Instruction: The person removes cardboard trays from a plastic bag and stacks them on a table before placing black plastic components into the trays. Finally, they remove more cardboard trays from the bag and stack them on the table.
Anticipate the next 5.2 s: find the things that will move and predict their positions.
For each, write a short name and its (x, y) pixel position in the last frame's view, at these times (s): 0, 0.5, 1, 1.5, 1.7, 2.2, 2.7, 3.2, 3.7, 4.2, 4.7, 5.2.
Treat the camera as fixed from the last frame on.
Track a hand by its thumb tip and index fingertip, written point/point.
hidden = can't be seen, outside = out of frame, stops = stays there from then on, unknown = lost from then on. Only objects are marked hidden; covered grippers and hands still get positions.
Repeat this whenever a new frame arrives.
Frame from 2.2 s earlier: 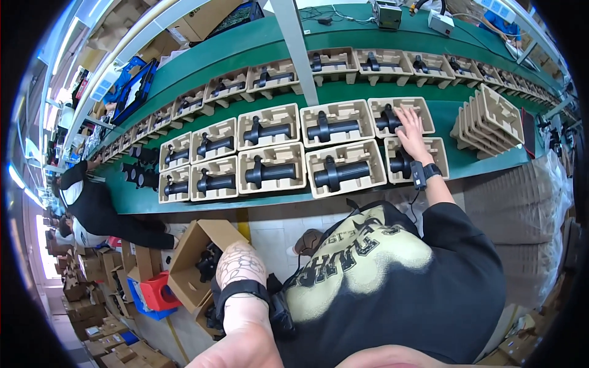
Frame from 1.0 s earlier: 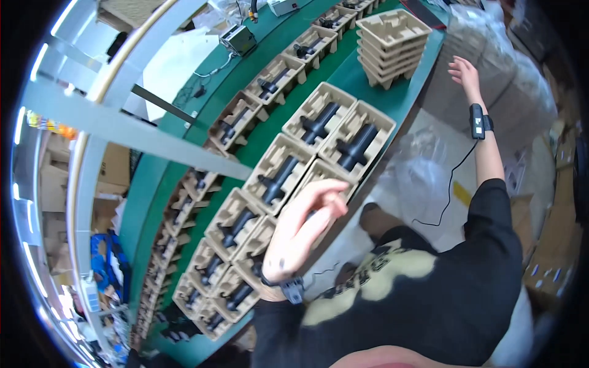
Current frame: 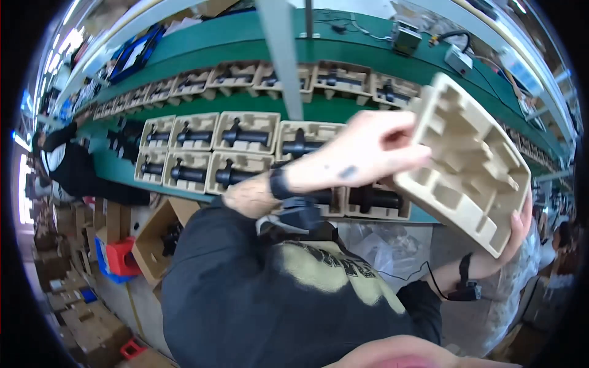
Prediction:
stack of cardboard trays: (460, 170) (236, 163) (221, 131) (215, 194) (215, 194) (215, 194) (215, 194) (223, 137) (188, 147) (154, 149) (137, 146) (124, 126)
molded cardboard tray: (467, 164) (185, 155) (154, 124) (120, 136) (152, 124) (162, 122) (142, 121) stops
molded cardboard tray: hidden hidden hidden hidden hidden (195, 163) (195, 163) (205, 122) (178, 141) (155, 144) (145, 141) (137, 146)
left hand: (425, 154)/(404, 147) (163, 148)/(170, 148) (144, 123)/(148, 130) (115, 139)/(115, 135) (133, 133)/(132, 126) (142, 129)/(140, 120) (182, 120)/(190, 118) (187, 116)/(185, 119) (168, 136)/(169, 142) (149, 151)/(150, 158) (142, 129)/(140, 139) (125, 142)/(124, 150)
right hand: (512, 199)/(516, 167) (268, 141)/(281, 111) (227, 114)/(258, 77) (132, 157)/(135, 120) (146, 127)/(143, 110) (164, 95)/(164, 88) (156, 75)/(157, 64) (278, 122)/(297, 105) (259, 133)/(269, 117) (242, 135)/(255, 117) (225, 109)/(242, 92) (237, 113)/(255, 88)

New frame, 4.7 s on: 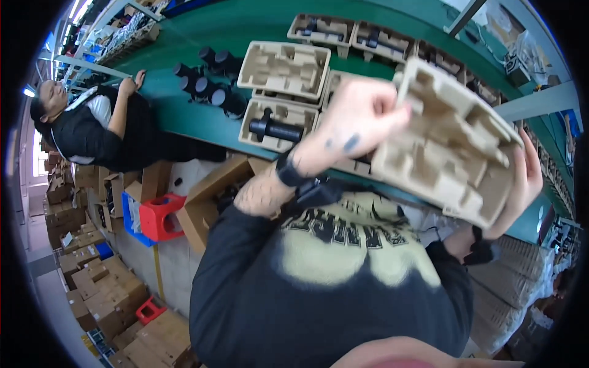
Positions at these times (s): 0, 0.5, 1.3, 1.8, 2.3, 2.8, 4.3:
stack of cardboard trays: (442, 147) (404, 94) (431, 138) (434, 160) (458, 130) stops
molded cardboard tray: (448, 143) (456, 153) (316, 117) (288, 113) (291, 110) (291, 110) (276, 91)
molded cardboard tray: hidden hidden (436, 140) (447, 162) (454, 138) (473, 153) (344, 110)
left hand: (403, 106)/(386, 117) (414, 128)/(385, 134) (250, 135)/(249, 143) (249, 115)/(247, 118) (417, 146)/(408, 142) (430, 150)/(416, 153) (307, 88)/(306, 86)
right hand: (514, 149)/(516, 135) (527, 163)/(532, 145) (458, 137)/(481, 127) (477, 177)/(480, 175) (496, 173)/(503, 162) (516, 172)/(520, 160) (380, 97)/(384, 96)

